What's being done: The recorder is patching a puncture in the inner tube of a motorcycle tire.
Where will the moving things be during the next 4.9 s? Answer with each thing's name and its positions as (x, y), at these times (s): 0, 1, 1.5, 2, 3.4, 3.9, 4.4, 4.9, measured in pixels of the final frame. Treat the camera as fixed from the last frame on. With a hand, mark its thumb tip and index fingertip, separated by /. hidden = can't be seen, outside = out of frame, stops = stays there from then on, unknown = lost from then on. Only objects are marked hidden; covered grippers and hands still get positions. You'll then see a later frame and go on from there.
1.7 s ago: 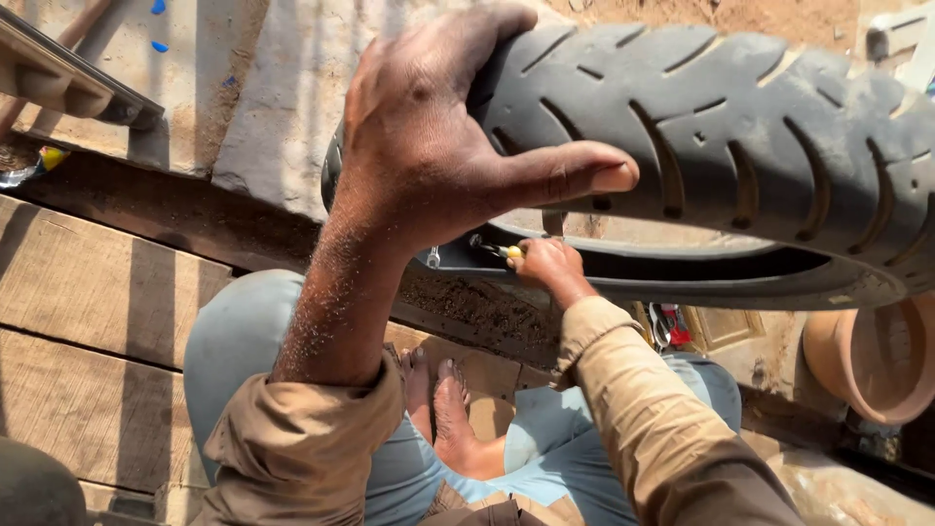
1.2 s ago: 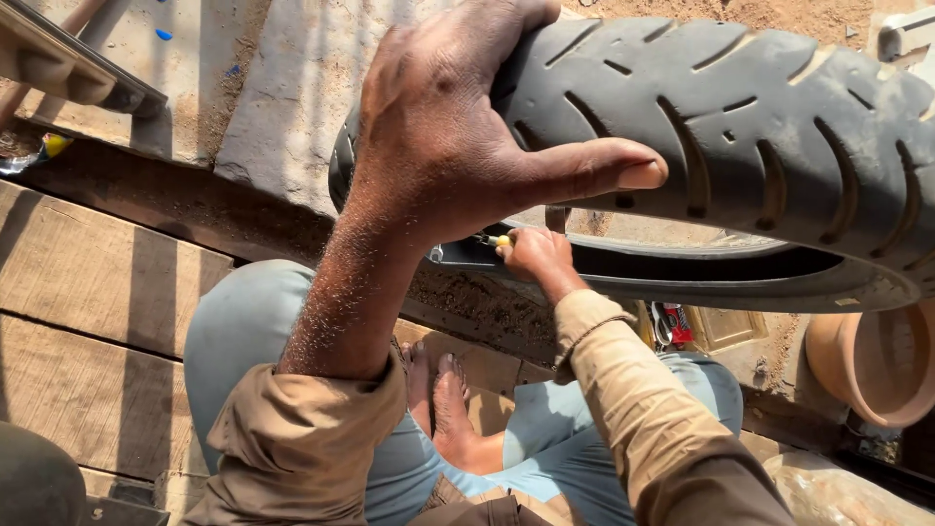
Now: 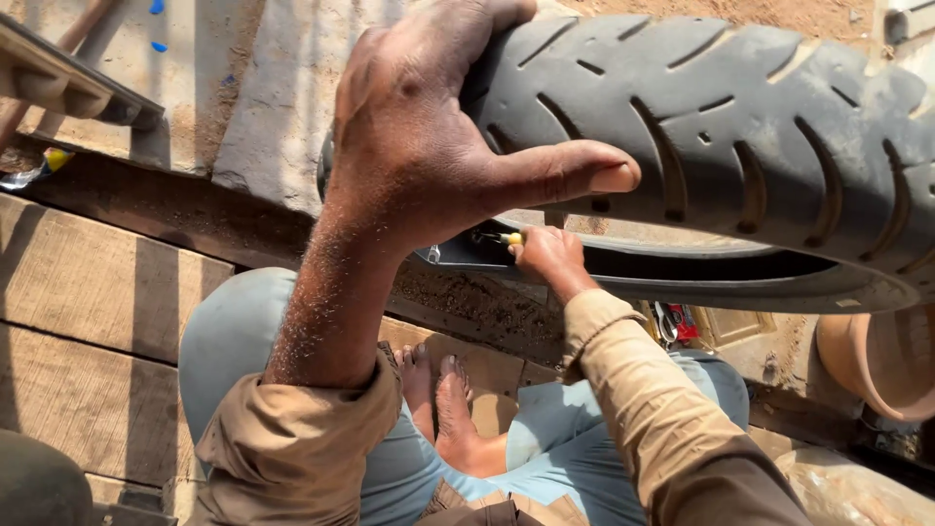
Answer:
black motorcycle tire: (690, 146) (698, 146) (709, 124) (731, 28) (736, 24) (727, 27) (738, 33) (734, 27)
yellow-handled pliers: (511, 240) (512, 241) (505, 236) (492, 233) (497, 233) (506, 235) (497, 232) (510, 238)
left hand: (610, 175)/(526, 12) (624, 179)/(546, 8) (613, 161)/outside (573, 76)/outside (596, 76)/outside (595, 73)/outside (596, 85)/outside (589, 76)/outside

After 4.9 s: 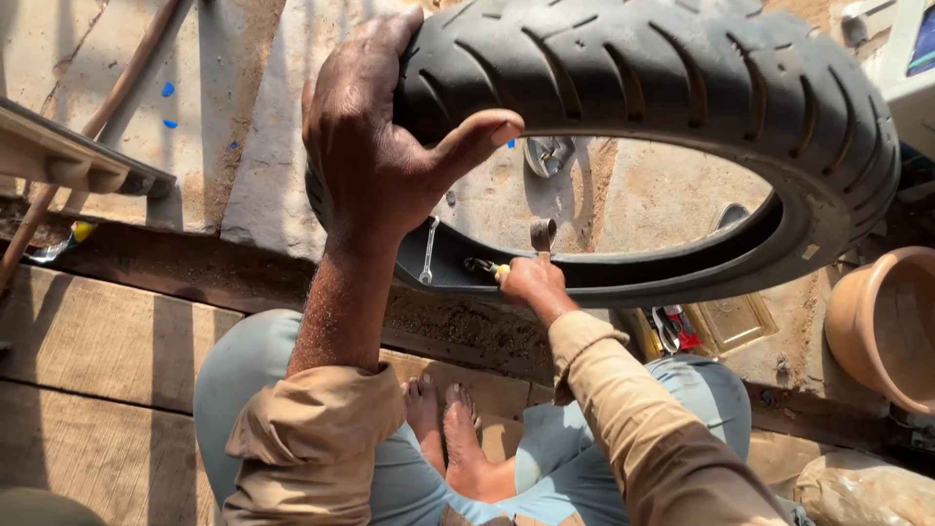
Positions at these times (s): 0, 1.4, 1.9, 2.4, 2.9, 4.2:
yellow-handled pliers: (500, 272) (490, 273) (482, 271) (482, 258) stops
left hand: (512, 135)/(406, 25) (536, 137)/(420, 24) stops
right hand: (491, 276)/(510, 282) (488, 288)/(498, 267) (484, 285)/(488, 264) (493, 272)/(496, 266) (498, 266)/(498, 262) (494, 261)/(504, 260)

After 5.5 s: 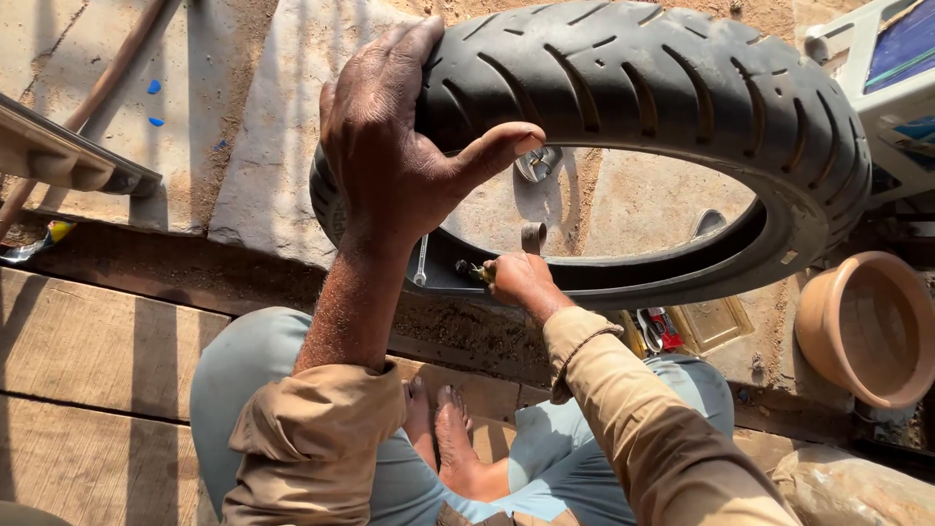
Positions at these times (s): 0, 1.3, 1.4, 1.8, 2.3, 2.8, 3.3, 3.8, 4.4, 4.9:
black motorcycle tire: (611, 95) (627, 96) (623, 94) (629, 100) (630, 96) (618, 94) (617, 124) (629, 127) (623, 116) (628, 126)
yellow-handled pliers: (486, 272) (480, 263) (477, 264) (484, 266) (490, 269) (478, 267) (471, 276) (472, 274) (471, 262) (469, 266)
left hand: (540, 143)/(431, 24) (549, 142)/(445, 21) (550, 144)/(444, 27) (548, 143)/(445, 20) (542, 147)/(441, 23) (540, 153)/(430, 32) (533, 174)/(426, 49) (539, 172)/(433, 47) stops
right hand: (492, 282)/(490, 271) (477, 264)/(489, 274) (472, 262)/(487, 272) (489, 272)/(487, 266) (498, 276)/(499, 274) (493, 274)/(493, 270) (483, 290)/(487, 284) (483, 281)/(481, 275) (489, 290)/(485, 281) (481, 285)/(482, 279)

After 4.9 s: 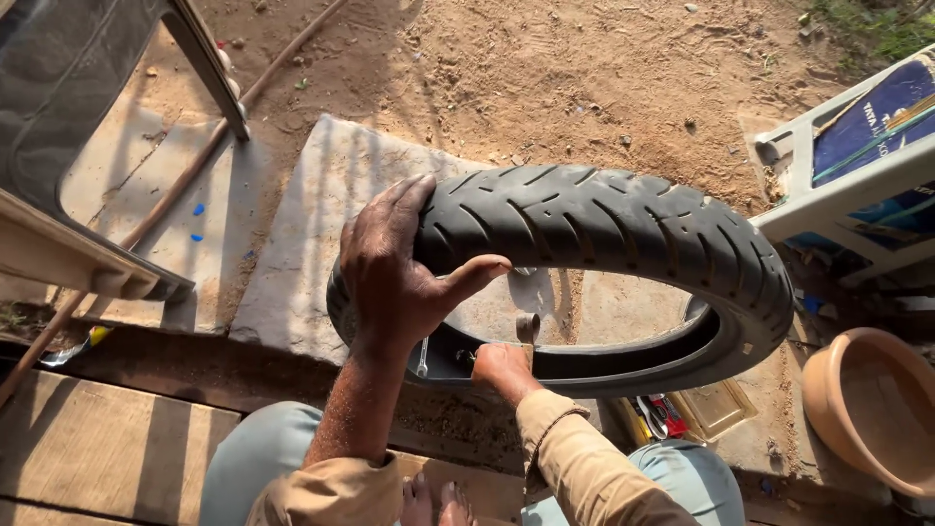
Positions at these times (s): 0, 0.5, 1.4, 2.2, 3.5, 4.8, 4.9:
black motorcycle tire: (577, 231) (579, 233) (577, 236) (590, 219) (582, 220) (602, 253) (588, 256)
yellow-handled pliers: (473, 357) (472, 362) (471, 353) (486, 357) (470, 352) (484, 379) (471, 378)
right hand: (485, 375)/(486, 369) (487, 376)/(488, 371) (482, 368)/(483, 365) (496, 369)/(486, 356) (479, 362)/(483, 365) (475, 388)/(485, 379) (469, 388)/(480, 385)

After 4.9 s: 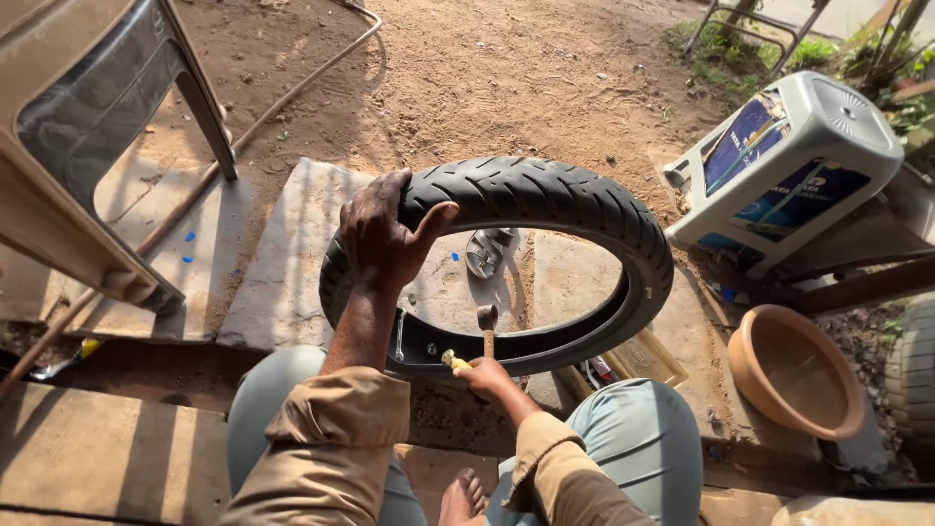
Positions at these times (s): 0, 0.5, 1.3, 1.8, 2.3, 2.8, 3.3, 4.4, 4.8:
black motorcycle tire: (508, 202) (513, 211) (519, 198) (520, 199) (519, 185) (523, 174) (523, 172) (521, 173) (516, 177)
yellow-handled pliers: (457, 364) (468, 340) (462, 362) (460, 348) (474, 342) stops
left hand: (456, 214)/(402, 177) (437, 189)/(403, 191) (444, 172)/(423, 167) (448, 171)/(426, 168) (441, 158)/(425, 160) (442, 148)/(423, 154) (436, 144)/(422, 153) (431, 148)/(420, 158) (429, 148)/(415, 156)
right hand: (456, 371)/(467, 371) (467, 340)/(480, 337) (459, 368)/(468, 357) (463, 358)/(469, 345) (478, 348)/(486, 341) (472, 336)/(481, 333) (468, 338)/(477, 333) stops

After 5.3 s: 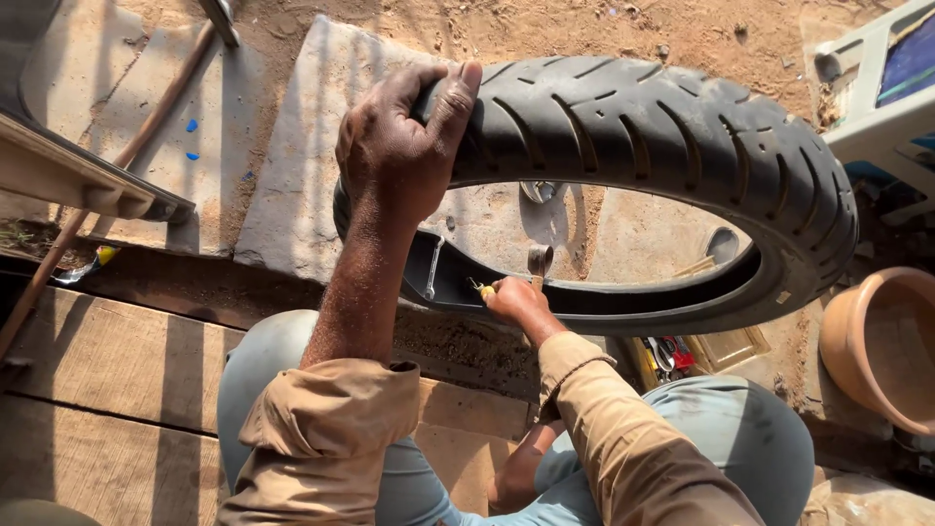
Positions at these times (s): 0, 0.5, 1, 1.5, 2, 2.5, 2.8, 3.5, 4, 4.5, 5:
yellow-handled pliers: (485, 291) (506, 277) (498, 290) (493, 289) (492, 283) (488, 289) stops
left hand: (475, 72)/(447, 72) (464, 70)/(442, 76) (479, 70)/(454, 75) (476, 74)/(453, 77) (475, 75)/(453, 76) (468, 70)/(449, 76) (472, 76)/(450, 77) (471, 72)/(452, 75) (469, 72)/(447, 75) (461, 83)/(437, 81) (463, 89)/(436, 87)
right hand: (483, 292)/(493, 286) (504, 282)/(514, 276) (494, 290)/(505, 283) (491, 292)/(501, 286) (490, 289)/(500, 283) (486, 290)/(496, 284) (486, 292)/(495, 285) (486, 290)/(495, 285) (486, 292)/(494, 284) (487, 293)/(497, 293) (484, 291)/(494, 295)

